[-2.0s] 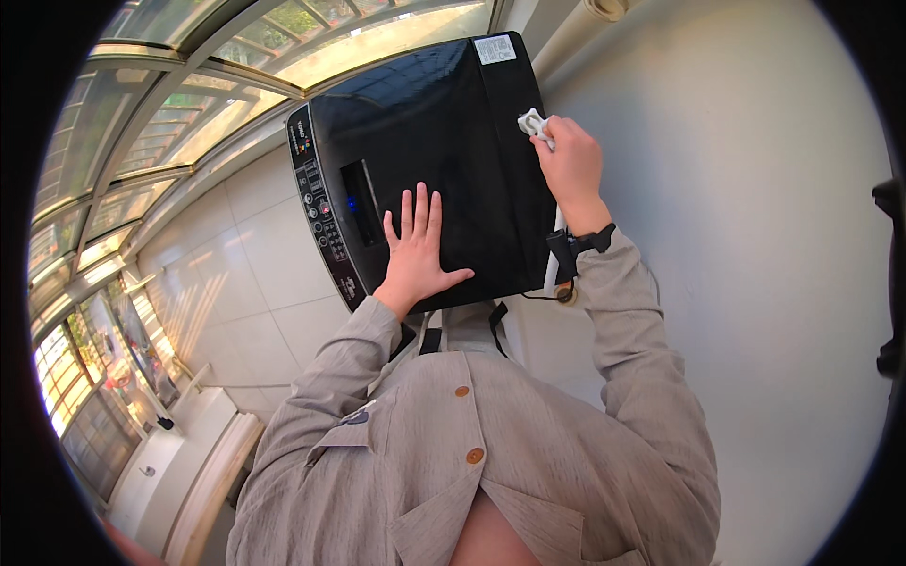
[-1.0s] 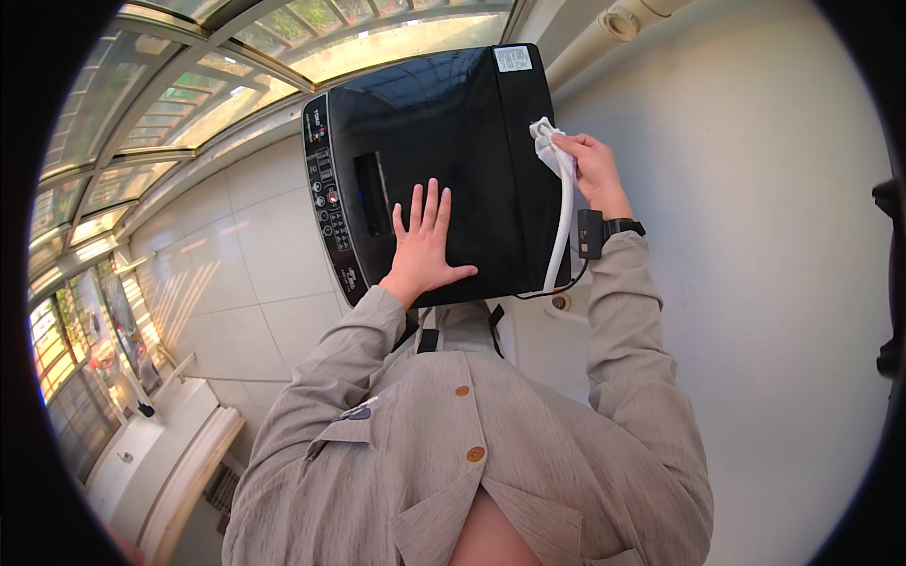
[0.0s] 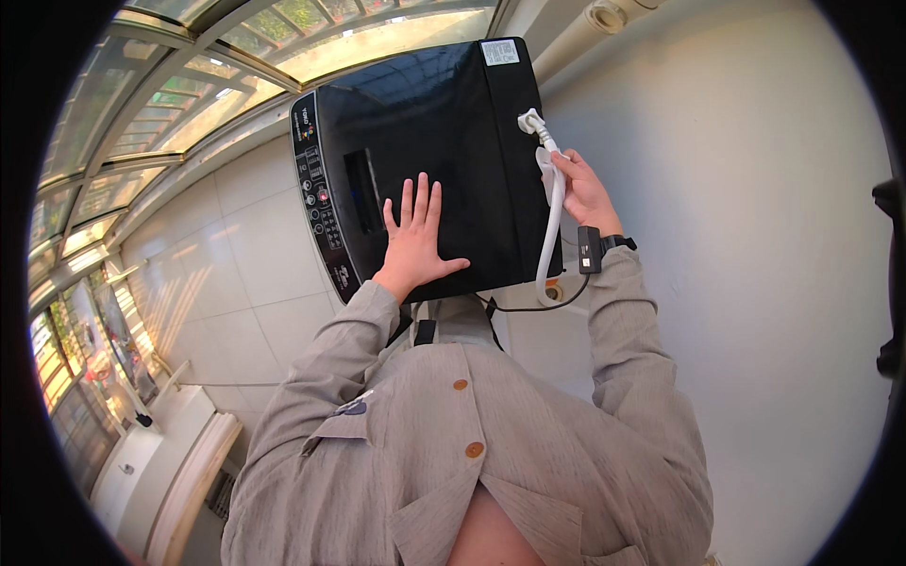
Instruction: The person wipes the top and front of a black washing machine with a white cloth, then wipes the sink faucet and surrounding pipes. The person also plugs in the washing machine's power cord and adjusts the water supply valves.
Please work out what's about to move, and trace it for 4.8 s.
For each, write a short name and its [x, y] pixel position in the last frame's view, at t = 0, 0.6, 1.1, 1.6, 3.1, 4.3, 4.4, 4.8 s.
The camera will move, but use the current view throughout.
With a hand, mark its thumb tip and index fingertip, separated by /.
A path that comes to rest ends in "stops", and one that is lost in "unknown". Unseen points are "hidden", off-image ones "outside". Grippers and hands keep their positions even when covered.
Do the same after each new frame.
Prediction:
white cloth: [546, 173] [537, 230] [530, 246] [543, 297] [611, 336] [559, 283] [554, 282] [477, 274]
right hand: [555, 151]/[563, 160] [542, 216]/[560, 226] [533, 237]/[553, 249] [540, 298]/[548, 307] [606, 342]/[613, 340] [562, 283]/[561, 278] [555, 283]/[552, 277] [489, 275]/[481, 265]

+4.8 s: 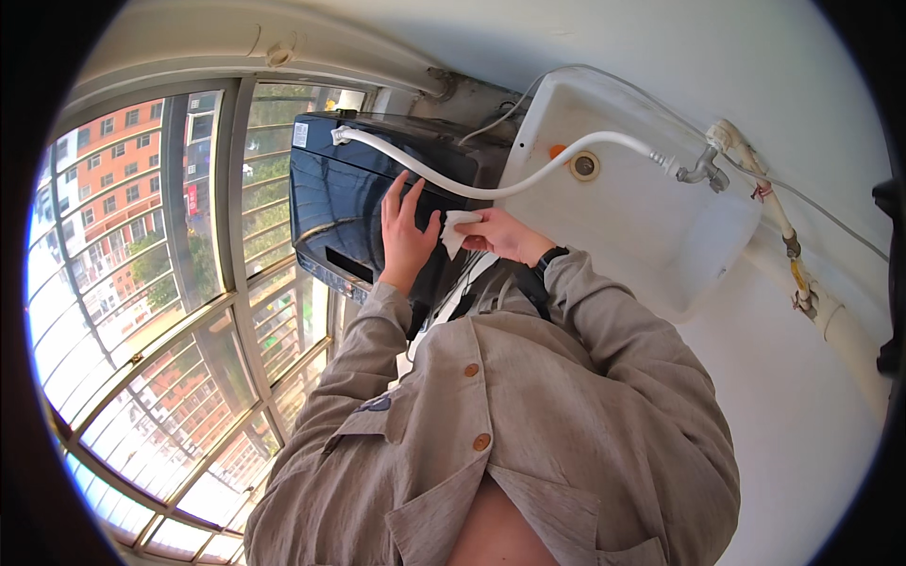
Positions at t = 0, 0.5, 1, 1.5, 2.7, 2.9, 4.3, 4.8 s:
white cloth: [457, 231] [471, 160] [493, 153] [378, 126] [357, 127] [368, 123] [331, 122] [319, 119]
left hand: [433, 214]/[420, 182] [416, 230]/[356, 194] [422, 229]/[361, 192] [349, 254]/[313, 251] [361, 298]/[374, 308] [363, 299]/[377, 309] stops
right hand: [462, 222]/[457, 221] [474, 159]/[473, 150] [495, 156]/[496, 147] [384, 130]/[380, 122] [373, 120]/[350, 129] [386, 120]/[360, 126] [341, 122]/[326, 119] [333, 124]/[321, 124]

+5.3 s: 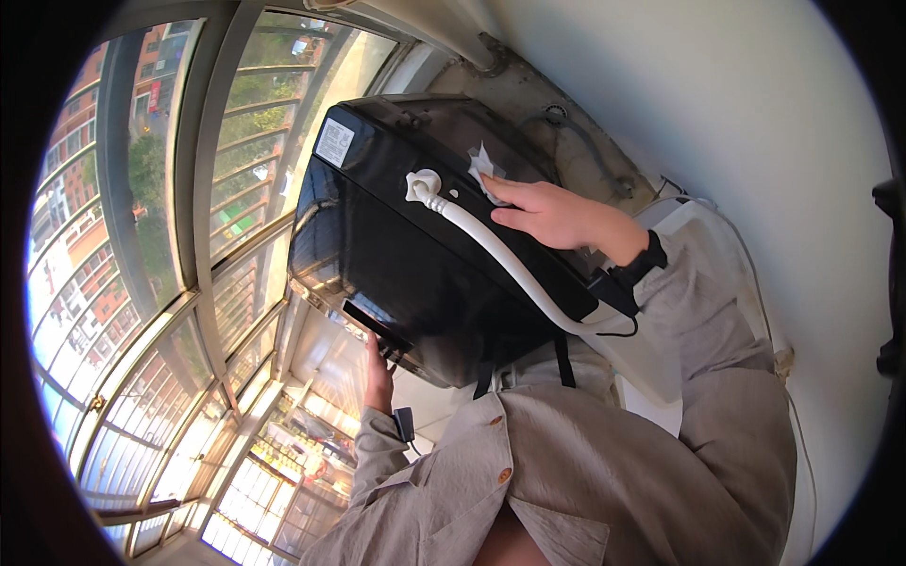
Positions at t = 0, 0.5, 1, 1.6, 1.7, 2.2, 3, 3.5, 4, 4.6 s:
white cloth: [483, 168] [440, 139] [397, 119] [450, 123] [414, 117] [399, 106] [541, 199] [530, 195] [596, 258] [595, 252]
right hand: [492, 213]/[481, 177] [434, 186]/[435, 140] [406, 179]/[404, 126] [458, 172]/[448, 135] [425, 169]/[417, 121] [390, 144]/[397, 111] [529, 240]/[537, 207] [520, 241]/[525, 202] [580, 299]/[593, 265] [573, 281]/[578, 262]

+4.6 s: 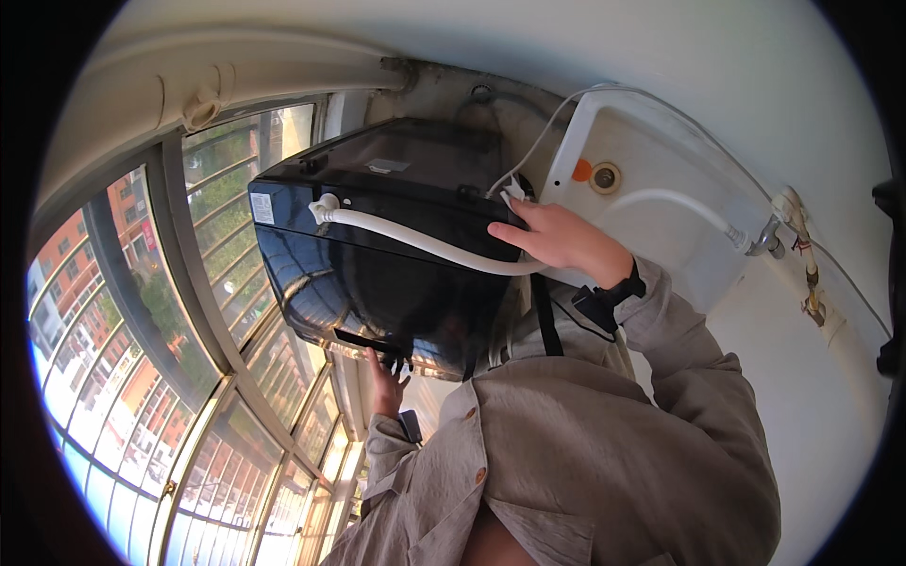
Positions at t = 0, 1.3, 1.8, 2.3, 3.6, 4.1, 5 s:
white cloth: [514, 192] [736, 336] [793, 500] [864, 423] [844, 427] [845, 423] hidden
left hand: [366, 350]/[387, 346] [592, 341]/[592, 318] [689, 443]/[706, 417] unknown
right hand: [494, 227]/[511, 210] [729, 347]/[737, 347] [792, 513]/[812, 500] [860, 428]/[860, 431] [848, 427]/[849, 428] [848, 424]/[849, 423] unknown

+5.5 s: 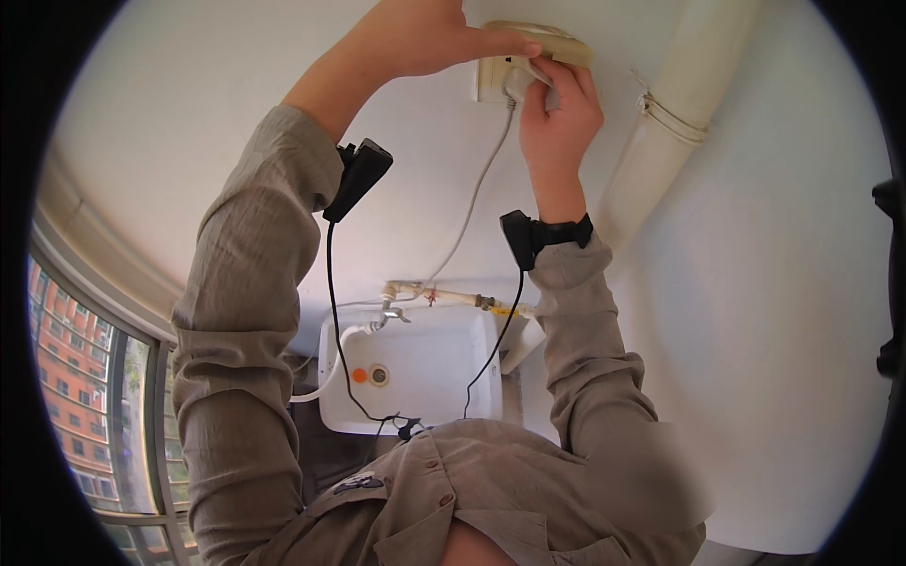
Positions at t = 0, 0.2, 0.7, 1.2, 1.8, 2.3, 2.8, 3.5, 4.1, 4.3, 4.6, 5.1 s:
white cloth: [527, 79] [521, 91] [539, 98] [541, 101] [517, 126] [493, 167] [479, 199] [479, 212] [507, 259] [467, 251] [479, 248] [431, 316]
grey power cord: [432, 279] [432, 279] [432, 279] [432, 279] [432, 279] [432, 279] [425, 280] [435, 280] [434, 307] [429, 314] [412, 321] [416, 315]
yellowed hinged socket cover: [539, 42] [539, 43] [541, 41] [540, 42] [538, 46] [552, 55] [548, 61] [518, 82] [515, 91] stops
left hand: [526, 47]/outside [523, 46]/outside [526, 48]/outside [527, 52]/[522, 3] [526, 58]/[517, 15] [529, 65]/[516, 26] [529, 72]/[517, 31] [487, 99]/[481, 62] [438, 310]/[446, 323] [437, 316]/[445, 326] stops
right hand: [538, 84]/[528, 64] [531, 92]/[521, 72] [541, 106]/[531, 71] [541, 115]/[534, 84] [510, 122]/[507, 122] [487, 172]/[489, 177] [476, 195]/[483, 201] [476, 216]/[478, 221] [506, 263]/[502, 251] [486, 253]/[477, 239] [490, 213]/[483, 221] [442, 285]/[426, 299]

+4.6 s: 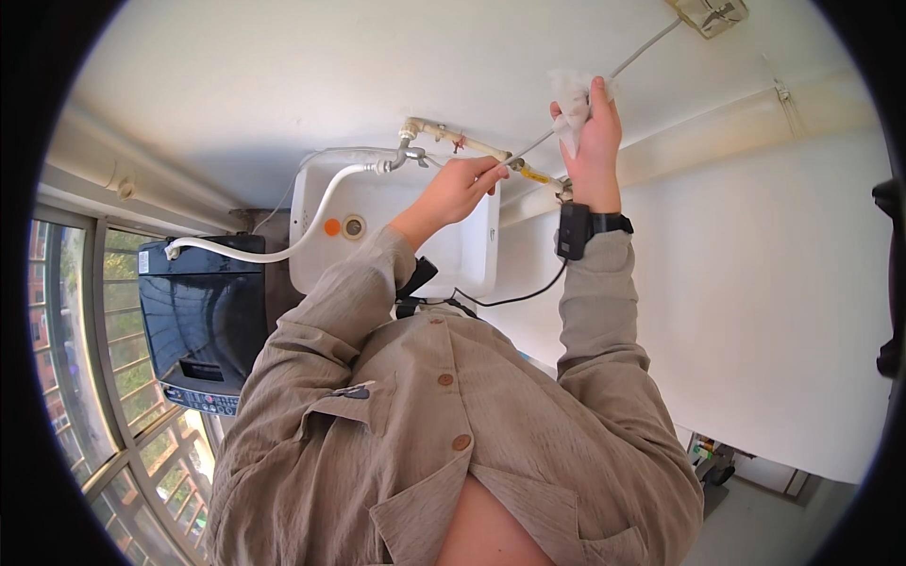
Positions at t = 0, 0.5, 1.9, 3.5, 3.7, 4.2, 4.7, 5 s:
white cloth: [572, 108] [485, 162] [451, 186] [475, 202] [472, 203] [433, 206] [430, 219] [447, 217]
grey power cord: [505, 163] [489, 157] [472, 176] [509, 180] [505, 177] [476, 206] [487, 204] [490, 184]
left hand: [501, 168]/[501, 179] [490, 171]/[489, 180] [440, 196]/[431, 179] [521, 174]/[512, 175] [534, 158]/[525, 155] [526, 132]/[517, 134] [511, 103]/[501, 107] [506, 88]/[495, 95]
right hand: [601, 81]/[583, 84] [510, 131]/[481, 142] [446, 179]/[435, 184] [488, 173]/[479, 184] [487, 167]/[479, 191] [427, 198]/[416, 203] [428, 199]/[416, 212] [458, 191]/[441, 206]

